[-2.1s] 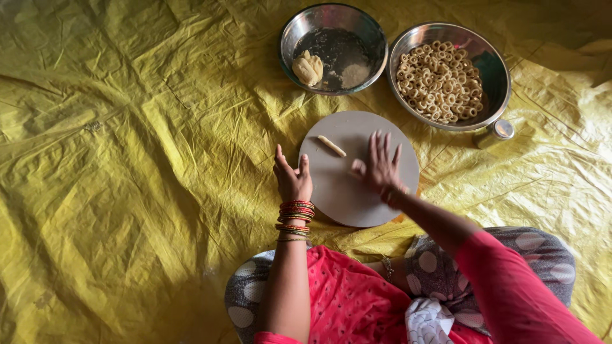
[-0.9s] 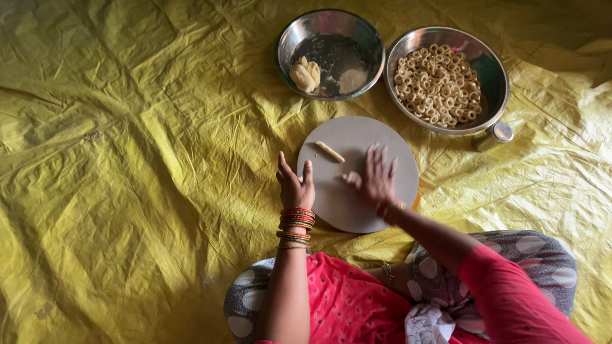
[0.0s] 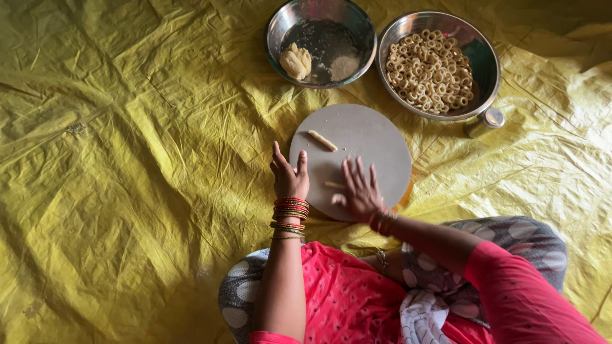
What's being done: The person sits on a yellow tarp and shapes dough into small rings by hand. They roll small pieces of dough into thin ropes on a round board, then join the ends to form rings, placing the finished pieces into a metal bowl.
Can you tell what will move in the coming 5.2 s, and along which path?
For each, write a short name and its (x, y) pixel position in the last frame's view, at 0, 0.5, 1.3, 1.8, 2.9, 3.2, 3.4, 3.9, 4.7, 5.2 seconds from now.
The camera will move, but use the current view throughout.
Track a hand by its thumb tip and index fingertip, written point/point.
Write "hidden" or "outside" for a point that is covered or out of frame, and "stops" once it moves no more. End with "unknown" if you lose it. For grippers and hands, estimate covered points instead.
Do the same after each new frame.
long thin dough rope: (351, 189) (368, 163) (354, 187) (360, 179) (355, 187) (356, 187) (350, 200) (352, 192) (363, 166) (358, 191)
right hand: (332, 199)/(348, 162) (368, 160)/(381, 125) (342, 179)/(360, 144) (351, 161)/(375, 133) (341, 192)/(358, 160) (357, 158)/(378, 129) (341, 190)/(358, 156) (345, 178)/(365, 144) (363, 136)/(387, 111) (324, 221)/(336, 185)

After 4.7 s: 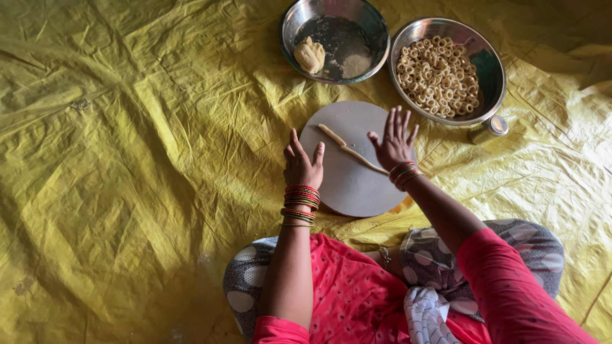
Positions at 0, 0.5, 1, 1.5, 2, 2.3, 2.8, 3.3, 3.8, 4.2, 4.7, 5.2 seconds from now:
long thin dough rope: (366, 162) (361, 185) (361, 185) (361, 181) (361, 178) (361, 176) (364, 176) (360, 171) (347, 139) (345, 173) stops
left hand: (321, 143)/(290, 129) (315, 138)/(284, 126) (306, 136)/(279, 127) (306, 136)/(279, 128) (304, 137)/(276, 129) (303, 137)/(276, 129) (315, 148)/(294, 136) (313, 150)/(294, 137) (310, 151)/(293, 138) (310, 152)/(297, 138) (313, 152)/(299, 138) (317, 151)/(293, 133)
right hand: (370, 132)/(394, 109) (326, 212)/(340, 178) (325, 158)/(351, 130) (333, 147)/(364, 121) (325, 153)/(353, 124) (358, 149)/(371, 135) (382, 180)/(382, 176) (387, 179)/(388, 177) (359, 140)/(359, 135) (383, 177)/(392, 165) (344, 152)/(361, 122) (342, 158)/(360, 128)

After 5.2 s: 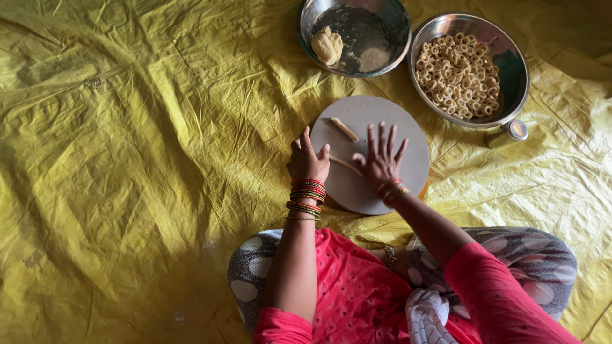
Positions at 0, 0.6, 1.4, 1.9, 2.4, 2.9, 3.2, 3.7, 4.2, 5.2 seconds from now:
long thin dough rope: (356, 170) (357, 161) (360, 169) (361, 151) (350, 167) (351, 167) (353, 158) (356, 150) (357, 152) (337, 157)
left hand: (327, 145)/(304, 125) (327, 145)/(306, 128) (329, 148)/(307, 130) (329, 150)/(308, 132) (330, 149)/(307, 132) (328, 149)/(306, 131) (328, 150)/(305, 132) (328, 151)/(309, 135) (330, 160)/(324, 156) (341, 180)/(336, 160)
right hand: (351, 154)/(372, 125) (370, 140)/(388, 114) (363, 153)/(381, 126) (382, 125)/(404, 102) (352, 165)/(368, 135) (349, 168)/(368, 137) (365, 142)/(386, 120) (382, 162)/(392, 149) (385, 167)/(385, 167) (345, 178)/(341, 156)

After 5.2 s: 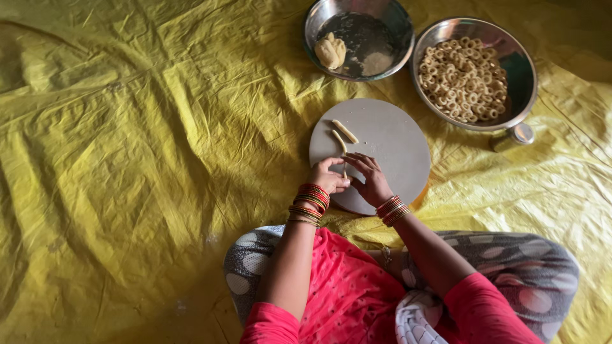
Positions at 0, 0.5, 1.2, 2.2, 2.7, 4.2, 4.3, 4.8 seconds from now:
small dough ring: hidden hidden hidden hidden (334, 155) (346, 166) stops
left hand: (348, 180)/(344, 160) (341, 170)/(337, 157) (345, 162)/(347, 147) (335, 161)/(343, 138) (339, 158)/(326, 136) (335, 153)/(339, 146) (335, 156)/(340, 146) (339, 164)/(336, 149)
right hand: (350, 179)/(347, 157) (352, 173)/(351, 163) (352, 171)/(347, 166) (350, 170)/(345, 166) (341, 180)/(341, 173) (350, 173)/(348, 162) stops

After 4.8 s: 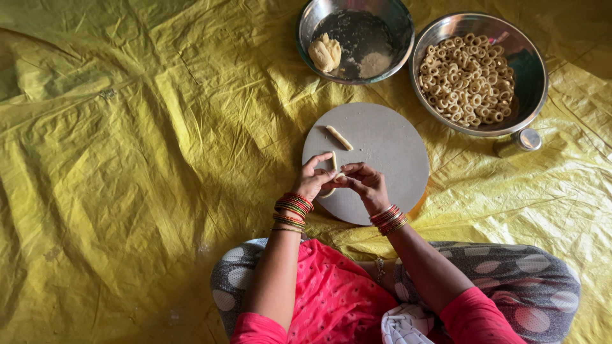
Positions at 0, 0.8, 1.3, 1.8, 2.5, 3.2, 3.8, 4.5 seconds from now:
small dough ring: (339, 177) (347, 177) (348, 186) (343, 189) (344, 191) (439, 119) hidden hidden
left hand: (333, 171)/(331, 155) (339, 182)/(338, 159) (340, 183)/(340, 163) (338, 185)/(338, 163) (341, 186)/(342, 167) (324, 190)/(318, 176) (337, 186)/(333, 185) (337, 172)/(338, 164)
right hand: (346, 179)/(345, 170) (354, 181)/(352, 174) (353, 185)/(346, 180) (350, 189)/(347, 184) (348, 193)/(343, 189) (461, 122)/(465, 110) (367, 180)/(365, 164) (348, 182)/(343, 177)

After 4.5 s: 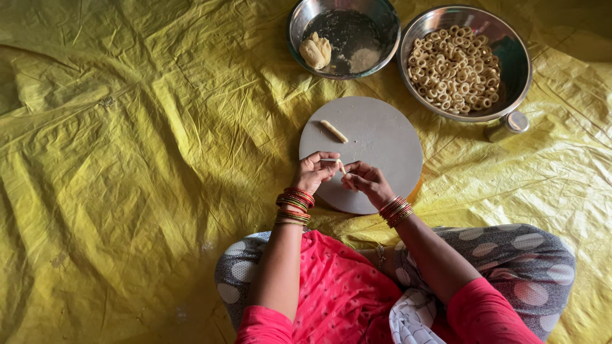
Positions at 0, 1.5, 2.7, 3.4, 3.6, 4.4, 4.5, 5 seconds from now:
left hand: (337, 165)/(338, 157) (330, 164)/(326, 144) (340, 165)/(339, 154) stops
right hand: (349, 174)/(344, 170) (354, 167)/(348, 162) (347, 175)/(350, 166) (351, 171)/(351, 165) (349, 173)/(351, 166) (347, 176)/(353, 161) stops

